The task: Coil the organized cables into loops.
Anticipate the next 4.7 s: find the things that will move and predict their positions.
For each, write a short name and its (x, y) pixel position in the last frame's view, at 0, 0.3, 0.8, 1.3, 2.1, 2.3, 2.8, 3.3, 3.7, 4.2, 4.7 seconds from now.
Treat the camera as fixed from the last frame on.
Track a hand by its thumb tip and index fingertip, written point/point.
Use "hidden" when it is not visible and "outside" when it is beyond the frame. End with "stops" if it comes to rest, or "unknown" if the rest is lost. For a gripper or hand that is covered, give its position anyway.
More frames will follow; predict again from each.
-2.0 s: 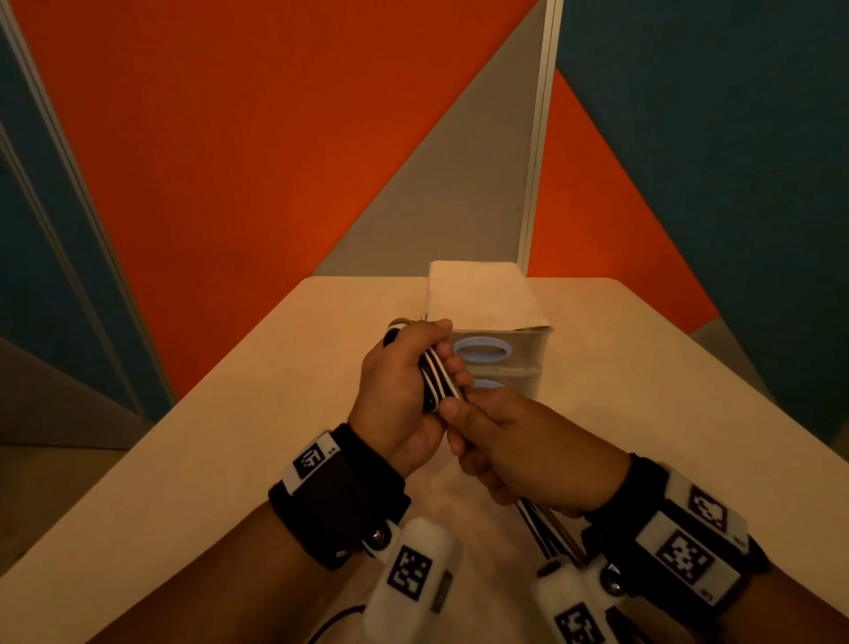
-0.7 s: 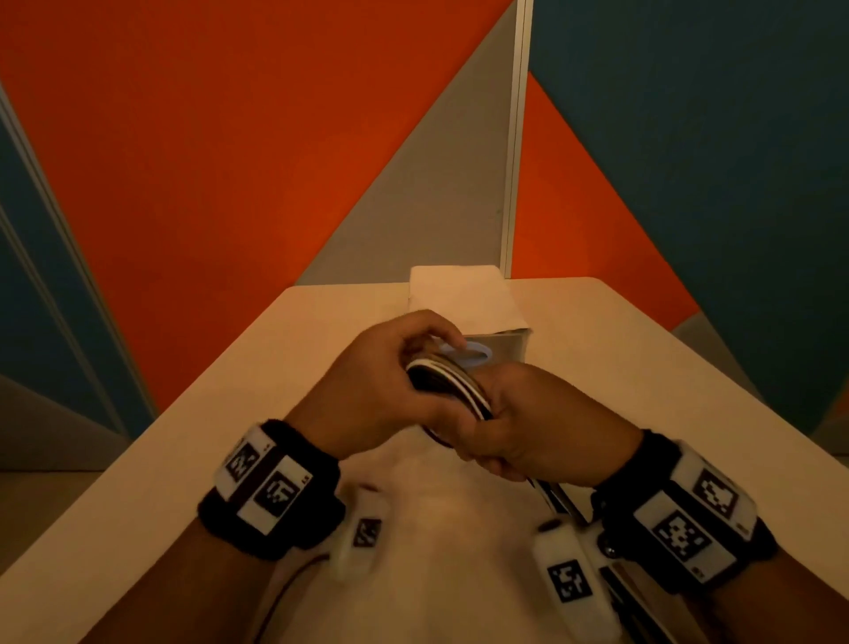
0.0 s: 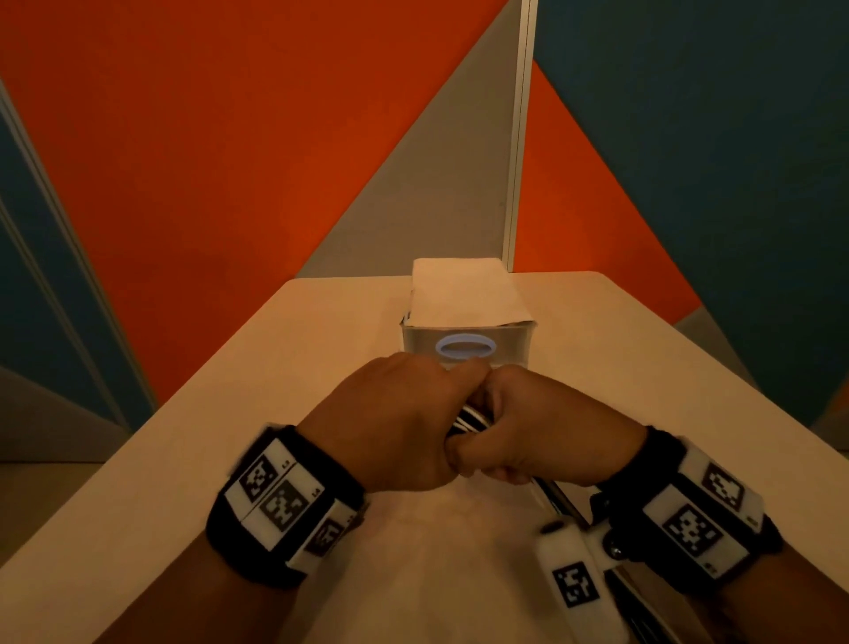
bundle of black and white cables: (468, 421) (449, 411) (430, 402) (420, 376) (416, 382) (418, 383) (401, 367) (415, 380) (445, 377) (455, 382) (455, 385)
left hand: (471, 449)/(485, 398) (445, 436)/(468, 404) (422, 436)/(426, 420) (464, 410)/(461, 396) (471, 342)/(428, 369) (446, 346)/(427, 373) (403, 306)/(401, 336) (422, 315)/(426, 347) (447, 330)/(455, 353) (458, 324)/(467, 350) (459, 321)/(474, 338)
right hand: (450, 456)/(445, 447) (451, 438)/(458, 444) (455, 402)/(442, 422) (458, 368)/(466, 400) (431, 371)/(451, 453) (428, 380)/(446, 455) (425, 386)/(442, 440) (412, 417)/(419, 460) (416, 394)/(407, 377) (422, 413)/(431, 424) (426, 405)/(440, 430)

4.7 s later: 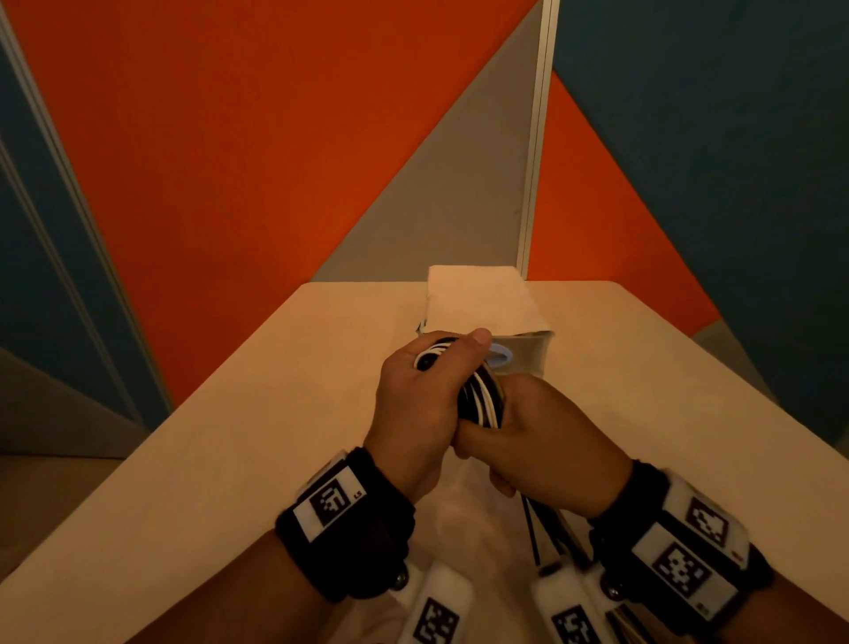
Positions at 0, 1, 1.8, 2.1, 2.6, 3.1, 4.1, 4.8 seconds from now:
bundle of black and white cables: (475, 394) (521, 444) (449, 398) (435, 370) (433, 363) (444, 384) stops
left hand: (479, 330)/(494, 347) (530, 472)/(534, 362) (452, 436)/(451, 417) (456, 403)/(449, 390) (480, 385)/(487, 361) (466, 417)/(467, 391) (476, 436)/(477, 393) (476, 341)/(466, 365)
right hand: (445, 413)/(460, 439) (488, 480)/(514, 487) (476, 398)/(480, 409) (483, 368)/(476, 397) (489, 346)/(492, 395) (474, 383)/(463, 422) (482, 362)/(470, 410) (469, 365)/(476, 428)

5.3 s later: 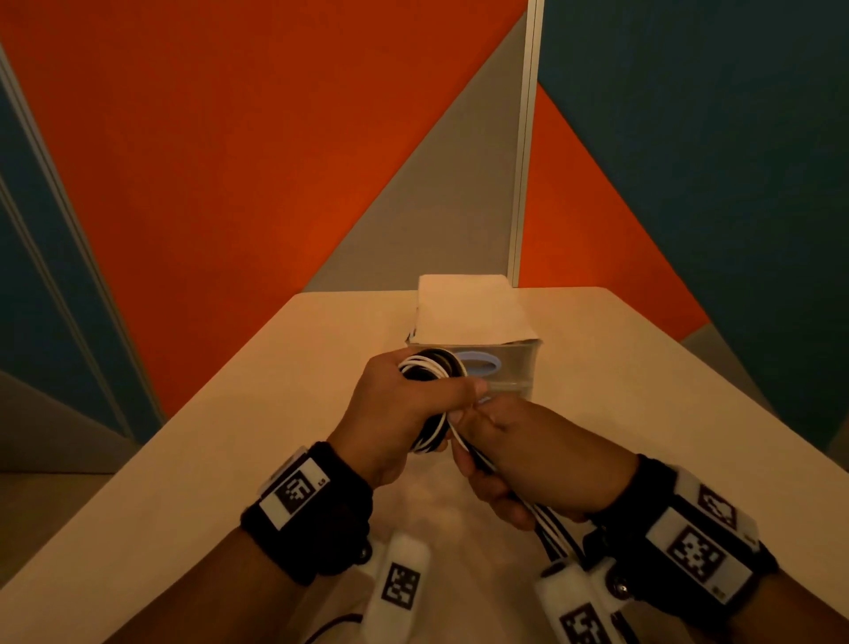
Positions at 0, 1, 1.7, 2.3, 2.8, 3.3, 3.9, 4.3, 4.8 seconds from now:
bundle of black and white cables: (434, 372) (427, 392) (421, 398) (444, 398) (460, 399) (470, 382) (495, 479) (472, 442) (426, 411)
left hand: (482, 381)/(457, 394) (452, 357)/(455, 372) (429, 349)/(432, 382) (448, 345)/(447, 367) (475, 349)/(476, 371) (485, 340)/(491, 362) (489, 502)/(547, 386) (457, 485)/(465, 441) (429, 453)/(429, 429)
right hand: (450, 399)/(467, 465) (432, 392)/(456, 480) (427, 418)/(442, 475) (429, 435)/(431, 444) (439, 433)/(428, 435) (448, 416)/(472, 431) (468, 508)/(451, 485) (450, 483)/(466, 478) (473, 403)/(450, 437)

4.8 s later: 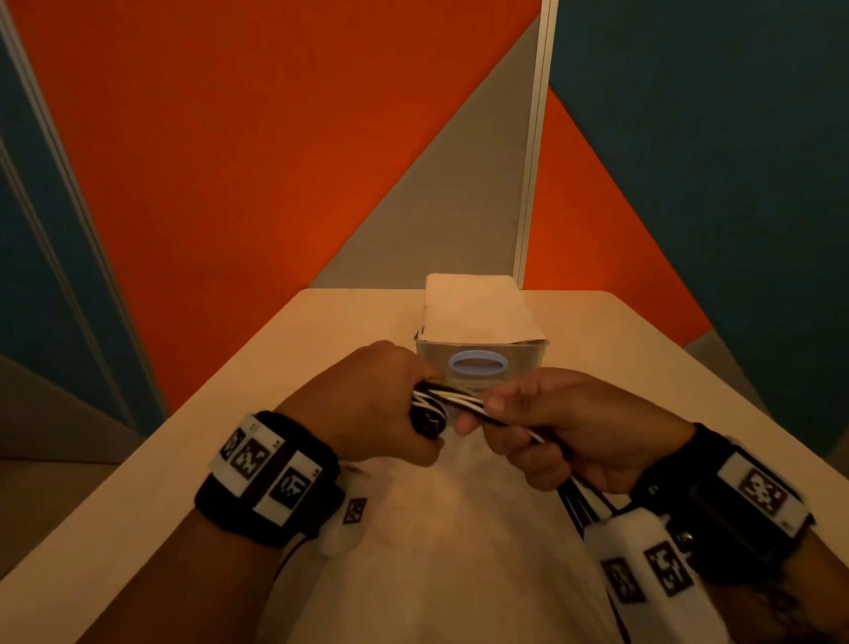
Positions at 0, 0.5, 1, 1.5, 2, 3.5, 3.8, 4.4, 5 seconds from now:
bundle of black and white cables: (435, 406) (423, 377) (416, 368) (443, 381) (407, 369) (444, 365) (454, 389) (480, 452) (466, 426)
left hand: (436, 449)/(437, 425) (461, 378)/(459, 376) (439, 322)/(435, 349) (497, 373)/(484, 365) (438, 347)/(429, 362) (497, 361)/(488, 365) (486, 366)/(471, 371) (450, 525)/(495, 414) (448, 480)/(476, 373)
right hand: (483, 400)/(460, 432) (468, 364)/(486, 418) (456, 381)/(474, 429) (453, 406)/(475, 465) (447, 395)/(440, 455) (444, 417)/(449, 428) (448, 412)/(438, 411) (467, 465)/(460, 451) (473, 452)/(480, 460)

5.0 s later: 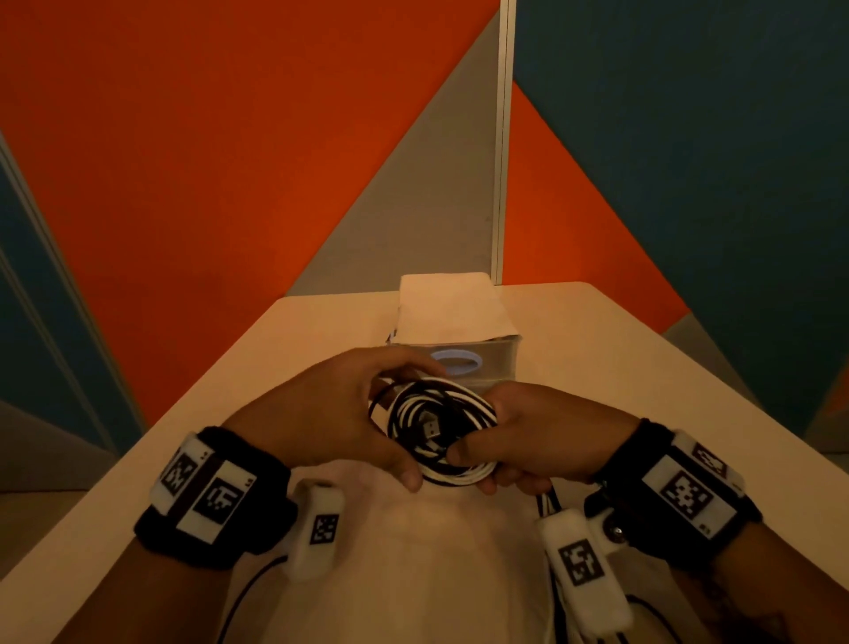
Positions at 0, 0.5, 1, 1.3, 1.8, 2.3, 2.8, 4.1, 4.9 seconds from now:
bundle of black and white cables: (438, 429) (450, 387) (459, 396) (457, 400) (454, 403) (459, 407) (453, 406) (451, 416) (452, 393)
left hand: (421, 486)/(446, 374) (417, 415)/(416, 373) (431, 425)/(443, 427) (423, 422)/(432, 414) (443, 411)/(427, 416) (445, 387)/(453, 366) (429, 394)/(439, 368) (438, 414)/(450, 404) (411, 385)/(422, 376)
right hand: (446, 455)/(453, 463) (451, 409)/(449, 426) (451, 419)/(451, 434) (450, 420)/(447, 436) (441, 423)/(444, 437) (436, 427)/(438, 443) (441, 427)/(444, 439) (442, 440)/(460, 460) (450, 414)/(451, 434)

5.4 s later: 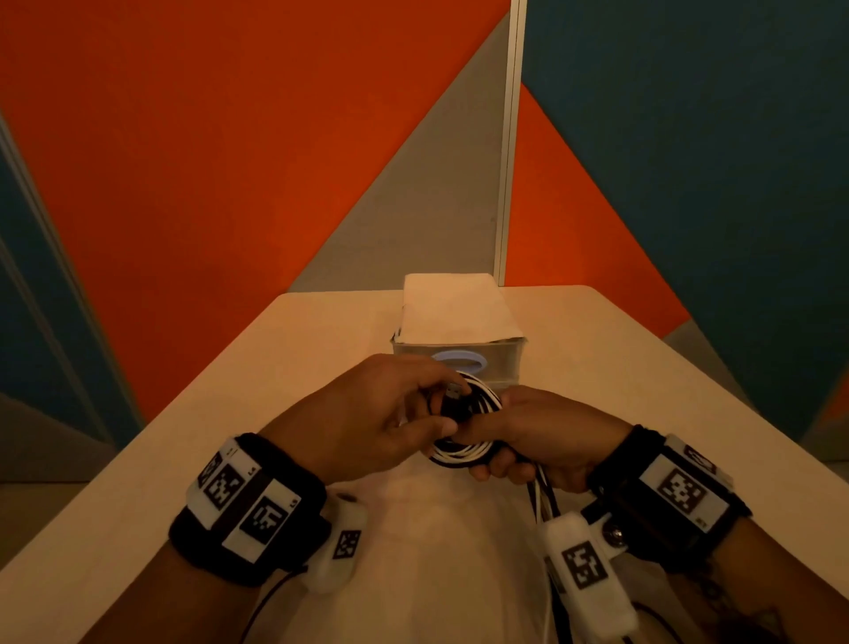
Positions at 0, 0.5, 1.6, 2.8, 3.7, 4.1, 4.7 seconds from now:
bundle of black and white cables: (464, 416) (450, 438) (474, 450) (397, 351) (414, 363) (397, 379) (400, 384)
left hand: (449, 420)/(474, 385) (440, 434)/(463, 416) (460, 508)/(478, 412) (435, 381)/(402, 354) (469, 364)/(460, 368) (430, 353)/(439, 364) (422, 336)/(416, 365)
right hand: (449, 433)/(446, 441) (441, 460)/(441, 456) (449, 468)/(450, 480) (463, 359)/(444, 389) (424, 386)/(432, 452) (420, 412)/(407, 449) (402, 445)/(394, 448)

